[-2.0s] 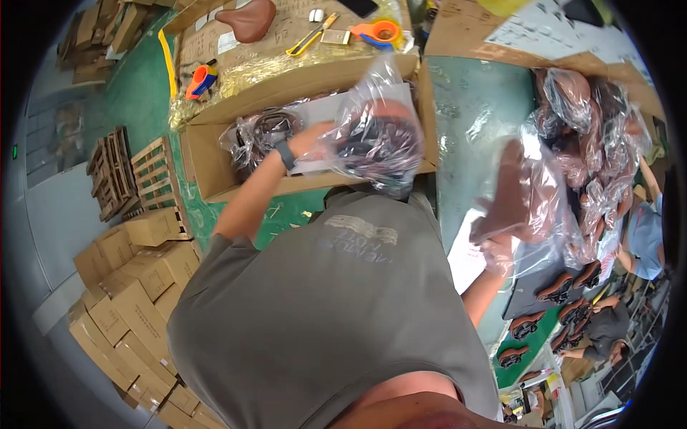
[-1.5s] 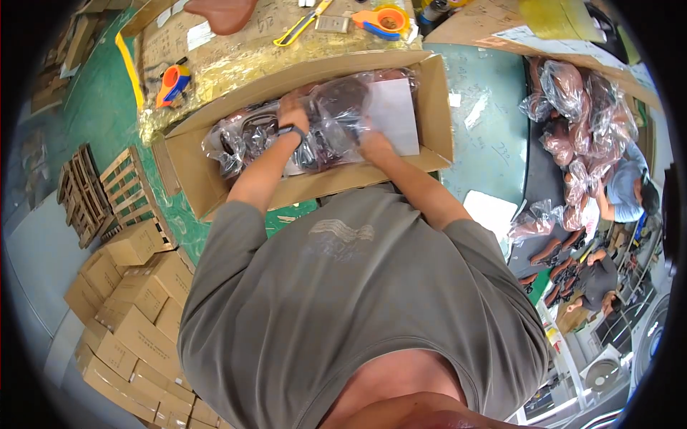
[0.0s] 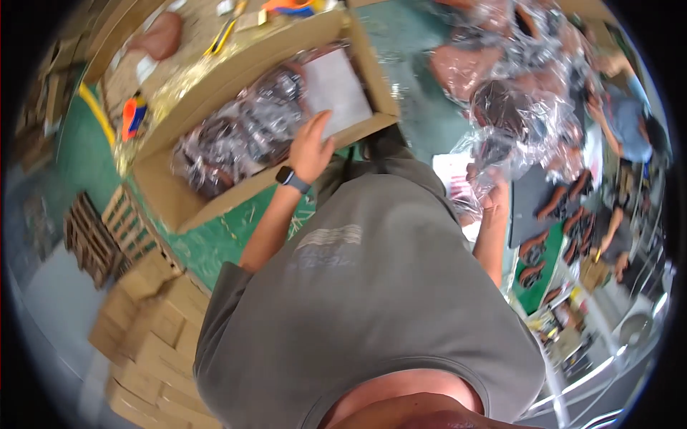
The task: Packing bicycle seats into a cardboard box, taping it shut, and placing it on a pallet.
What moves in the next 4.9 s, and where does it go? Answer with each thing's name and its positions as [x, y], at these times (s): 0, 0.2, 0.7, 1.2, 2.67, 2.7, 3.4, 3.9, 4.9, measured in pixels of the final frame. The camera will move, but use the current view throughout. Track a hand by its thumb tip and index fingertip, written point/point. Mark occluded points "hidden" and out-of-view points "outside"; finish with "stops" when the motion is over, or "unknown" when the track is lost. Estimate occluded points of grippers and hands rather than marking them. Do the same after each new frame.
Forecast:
bicycle seat in clear plastic bag: [505, 120] [379, 75] [315, 95] hidden hidden hidden hidden hidden hidden
long cardboard box: [263, 120] [263, 120] [257, 135] [267, 129] [266, 129] [266, 128] [277, 148] [280, 175] [276, 170]
orange and blue tape dispenser with yellow tape roll: [295, 5] [295, 5] [295, 5] [295, 5] [295, 5] [295, 5] [304, 1] [251, 123] [243, 103]
left hand: [329, 139]/[325, 112] [296, 167]/[291, 146] [150, 207]/[139, 214] [204, 158]/[187, 163] [227, 137]/[208, 108] [227, 136]/[208, 104] [244, 164]/[230, 121] [255, 195]/[241, 158] [249, 184]/[228, 148]
right hand: [492, 169]/[478, 149] [418, 121]/[417, 97] [306, 76]/[297, 60] [299, 105]/[329, 75] [272, 121]/[266, 93] [272, 120]/[266, 92] [305, 10]/outside [232, 122]/[242, 118] [221, 103]/[234, 97]

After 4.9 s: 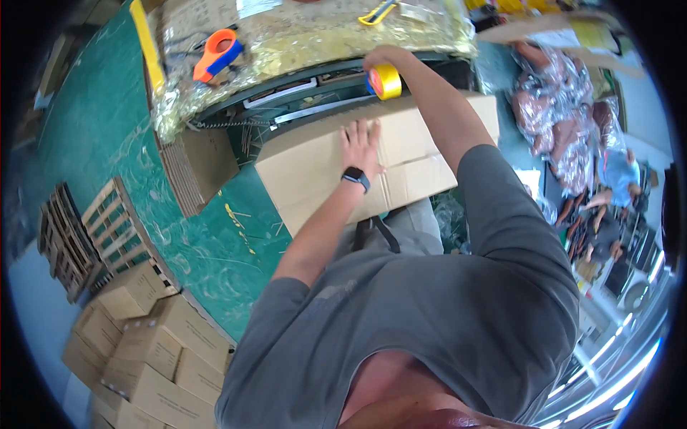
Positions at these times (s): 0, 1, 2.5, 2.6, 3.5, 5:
long cardboard box: [381, 163] [379, 124] [349, 146] [355, 145] [357, 154] [352, 152]
orange and blue tape dispenser with yellow tape roll: [382, 82] [401, 186] [261, 158] [263, 154] [479, 159] [473, 164]
left hand: [383, 168]/[375, 121] [375, 121]/[367, 76] [218, 157]/[217, 152] [222, 157]/[222, 153] [441, 133]/[422, 114] [382, 137]/[363, 115]
right hand: [364, 72]/[374, 73] [395, 176]/[400, 175] [258, 174]/[257, 161] [256, 174]/[256, 161] [486, 173]/[481, 161] [485, 150]/[475, 155]

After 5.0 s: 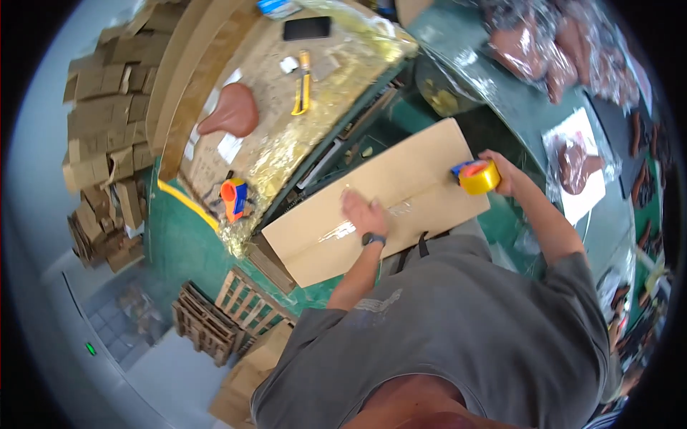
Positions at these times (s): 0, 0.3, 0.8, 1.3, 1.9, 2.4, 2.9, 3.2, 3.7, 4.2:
long cardboard box: [376, 209] [374, 208] [377, 205] [361, 216] [364, 202] stops
orange and blue tape dispenser with yellow tape roll: [476, 176] [339, 176] [267, 152] stops
small white sticker label: hidden hidden hidden [230, 134] [299, 226] [420, 224] [478, 195] [497, 180] [488, 182] [475, 217]
left hand: [375, 200]/[349, 191] [300, 238]/[282, 247] [275, 248]/[285, 255] [279, 247]/[288, 255] [314, 236]/[303, 226] [418, 228]/[423, 217] [475, 198]/[478, 187] [485, 191]/[463, 174] [478, 201]/[477, 197] [467, 223]/[467, 223]
right hand: [479, 154]/[472, 165] [329, 177]/[331, 162] [281, 181]/[276, 175] [233, 137]/[236, 135] [307, 228]/[306, 224] [451, 225]/[445, 225] [508, 198]/[500, 198] [494, 207]/[494, 208] [486, 212]/[489, 213] [488, 217]/[489, 215]

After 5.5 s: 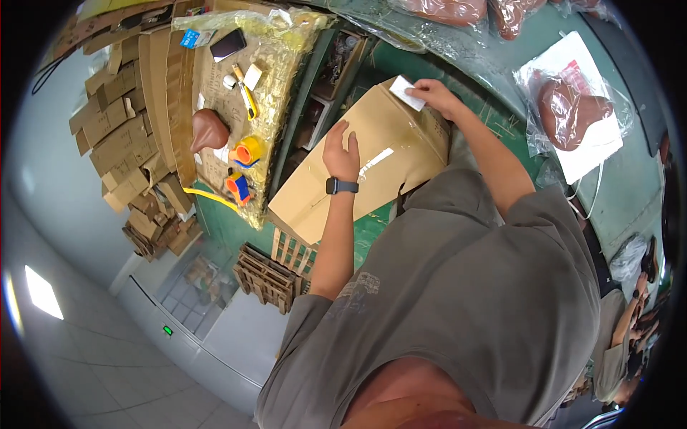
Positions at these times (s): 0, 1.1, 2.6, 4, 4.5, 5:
long cardboard box: [363, 163] [367, 182] [308, 308] [262, 309] [269, 290] [286, 281]
left hand: [358, 133]/[354, 124] [277, 215]/[286, 219] [315, 328]/[323, 323] [283, 331]/[289, 327] [292, 316]/[298, 313] unknown

